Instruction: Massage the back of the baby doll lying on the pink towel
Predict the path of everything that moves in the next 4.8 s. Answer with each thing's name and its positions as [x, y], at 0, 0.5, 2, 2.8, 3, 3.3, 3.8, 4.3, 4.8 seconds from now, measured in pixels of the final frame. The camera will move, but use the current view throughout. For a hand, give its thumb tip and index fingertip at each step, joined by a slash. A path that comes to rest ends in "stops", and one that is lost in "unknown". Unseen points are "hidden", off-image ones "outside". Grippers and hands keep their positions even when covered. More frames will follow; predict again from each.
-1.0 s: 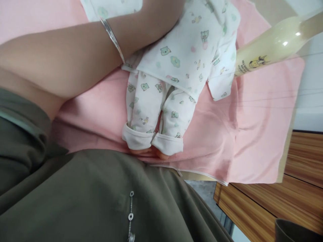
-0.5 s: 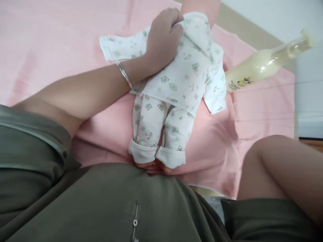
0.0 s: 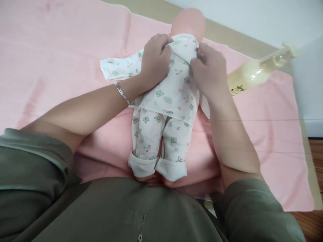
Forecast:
baby doll in white printed pajamas: [168, 94] [165, 104] [166, 107] [167, 107] [168, 106] [166, 106] stops
left hand: [164, 51]/[169, 50] [167, 51]/[174, 50] [174, 51]/[173, 54] [176, 58]/[177, 63] [176, 59]/[176, 64] [174, 52]/[171, 60] [174, 55]/[175, 52] [174, 54]/[174, 59] [173, 52]/[173, 58]
right hand: [198, 58]/[187, 59] [182, 59]/[175, 47] [180, 70]/[185, 57] [186, 58]/[189, 56] [185, 59]/[188, 61] [183, 63]/[183, 64] [184, 57]/[190, 51] [181, 65]/[186, 54] [181, 65]/[185, 55]

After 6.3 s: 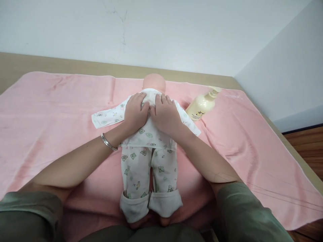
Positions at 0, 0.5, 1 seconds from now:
right hand: [152, 104]/[156, 95] [151, 102]/[149, 90] [153, 102]/[150, 90]

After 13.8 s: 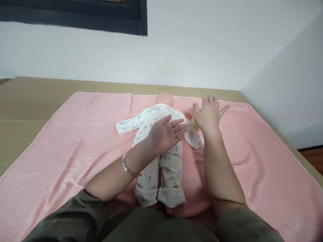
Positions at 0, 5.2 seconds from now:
left hand: [171, 113]/[183, 119] [150, 112]/[155, 106]

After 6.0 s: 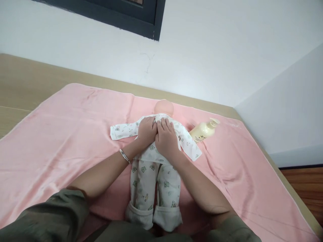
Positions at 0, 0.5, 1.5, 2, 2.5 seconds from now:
left hand: [155, 121]/[157, 123] [155, 121]/[157, 117] [160, 126]/[160, 117] [155, 121]/[159, 117] [153, 120]/[156, 114]
right hand: [159, 129]/[158, 119] [157, 135]/[157, 122] [169, 120]/[172, 114] [164, 126]/[165, 117] [162, 129]/[161, 118]

